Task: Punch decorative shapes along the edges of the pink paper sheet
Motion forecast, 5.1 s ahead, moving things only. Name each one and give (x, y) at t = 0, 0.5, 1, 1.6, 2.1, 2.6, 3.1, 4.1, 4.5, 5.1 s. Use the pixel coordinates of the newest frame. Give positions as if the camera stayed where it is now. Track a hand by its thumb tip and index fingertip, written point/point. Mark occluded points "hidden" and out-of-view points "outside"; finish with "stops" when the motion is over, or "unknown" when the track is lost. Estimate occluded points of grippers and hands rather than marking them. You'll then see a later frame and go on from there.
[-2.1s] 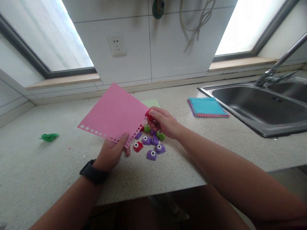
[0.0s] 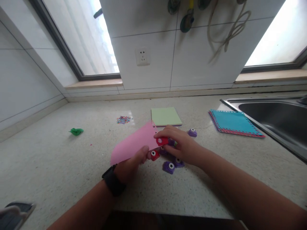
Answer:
pink paper sheet: (136, 144) (134, 142) (133, 140) (135, 138) (136, 139) (136, 137) (136, 135) (135, 143) (136, 142) (137, 141)
red craft punch: (162, 141) (158, 141) (156, 142) (155, 144) (155, 145) (155, 144) (155, 144) (153, 145) stops
left hand: (147, 145)/(147, 159) (153, 144)/(153, 157) (153, 143)/(152, 149) (147, 141)/(152, 149) (152, 141)/(152, 150) (151, 142)/(153, 146) (151, 144)/(152, 146) (153, 144)/(155, 144) (153, 143)/(156, 142) (154, 145)/(158, 143)
right hand: (165, 144)/(155, 139) (161, 146)/(152, 139) (158, 145)/(154, 132) (155, 143)/(154, 146) (156, 142)/(154, 146) (155, 141)/(154, 146) (155, 142)/(155, 146) (152, 143)/(158, 149) (153, 143)/(159, 147) (153, 144)/(158, 149)

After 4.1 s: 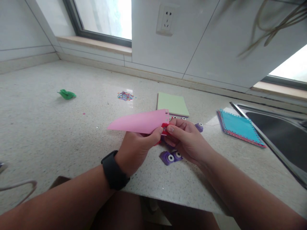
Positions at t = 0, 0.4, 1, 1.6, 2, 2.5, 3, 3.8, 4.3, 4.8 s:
pink paper sheet: (142, 122) (144, 121) (145, 121) (152, 126) (151, 124) (154, 124) (159, 125) (148, 118) (148, 118) (159, 117)
red craft punch: (165, 129) (166, 130) (166, 131) (173, 135) (174, 133) (174, 132) (178, 135) (172, 129) stops
left hand: (164, 128)/(166, 129) (165, 128)/(167, 127) (166, 129)/(170, 129) (170, 135)/(173, 126) (171, 133)/(173, 125) (172, 131)/(173, 124) (175, 133)/(177, 128) (161, 121)/(166, 130) (163, 120)/(169, 130) (168, 125)/(170, 122)
right hand: (166, 127)/(169, 135) (167, 127)/(171, 133) (169, 128)/(170, 135) (176, 138)/(178, 137) (175, 136)/(177, 134) (175, 135)/(177, 132) (179, 140)/(179, 136) (176, 128)/(170, 128) (175, 126)/(170, 126) (173, 129)/(169, 126)

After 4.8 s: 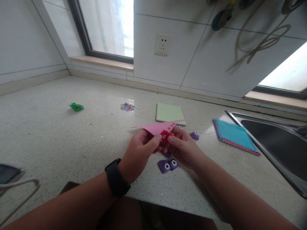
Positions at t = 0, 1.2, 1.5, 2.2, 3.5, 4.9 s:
pink paper sheet: (156, 128) (156, 130) (157, 129) (157, 131) (156, 133) (158, 135)
red craft punch: (166, 137) (164, 139) (164, 139) (164, 141) (166, 144) (169, 150)
left hand: (163, 134)/(166, 132) (157, 140)/(156, 154) (157, 140)/(157, 153) (156, 143)/(154, 153) (164, 143)/(159, 159) (165, 146)/(158, 162)
right hand: (167, 138)/(165, 135) (165, 139)/(167, 148) (165, 140)/(165, 149) (165, 141)/(166, 153) (168, 142)/(172, 156) (169, 148)/(167, 160)

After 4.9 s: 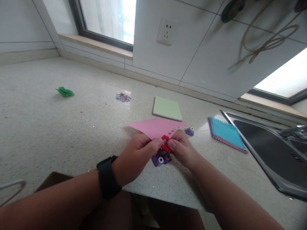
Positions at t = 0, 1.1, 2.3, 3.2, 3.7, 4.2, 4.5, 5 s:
pink paper sheet: (154, 127) (144, 129) hidden (162, 195) (150, 186) (153, 188) stops
red craft punch: (166, 143) (166, 134) (188, 131) (182, 147) (172, 152) stops
left hand: (161, 139)/(153, 155) (160, 139)/(158, 157) (180, 144)/(193, 127) (168, 155)/(169, 153) (163, 153)/(159, 159) stops
right hand: (166, 141)/(162, 153) (169, 129)/(163, 145) (199, 115)/(178, 149) (182, 146)/(185, 150) (171, 151)/(174, 159) (169, 152)/(170, 159) (168, 152)/(170, 159) (168, 148)/(171, 158)

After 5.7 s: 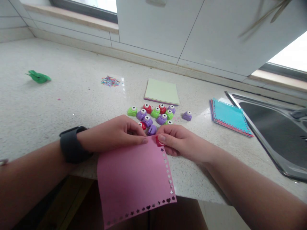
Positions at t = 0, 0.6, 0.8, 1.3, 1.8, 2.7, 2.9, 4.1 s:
right hand: (156, 136)/(161, 146) (155, 137)/(160, 145) (154, 136)/(160, 145) (155, 135)/(160, 144) (155, 133)/(159, 143) (160, 130)/(162, 142) (160, 129)/(162, 142) (158, 129)/(158, 140)

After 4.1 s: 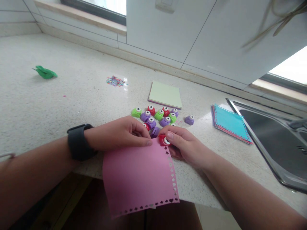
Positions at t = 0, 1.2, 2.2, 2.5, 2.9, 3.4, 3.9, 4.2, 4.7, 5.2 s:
pink paper sheet: (140, 176) (141, 179) (160, 172) (193, 145) (185, 120) (168, 117) (162, 117) (161, 117) (159, 127) hidden
red craft punch: (164, 140) (166, 142) (186, 149) (221, 156) (203, 142) (184, 131) (181, 132) (179, 133) (180, 129) (190, 126)
left hand: (154, 145)/(150, 150) (153, 146)/(151, 149) (156, 145)/(163, 148) (173, 173)/(193, 157) (173, 157)/(194, 149) (166, 150)/(177, 143) (160, 148)/(174, 142) (161, 150)/(172, 144) (172, 162)/(182, 160) unknown
right hand: (163, 132)/(163, 143) (166, 139)/(162, 144) (182, 166)/(176, 142) (206, 163)/(215, 150) (193, 154)/(200, 131) (179, 135)/(179, 126) (187, 130)/(171, 133) (184, 126)/(170, 133) (186, 124)/(174, 130) (197, 121)/(182, 128)

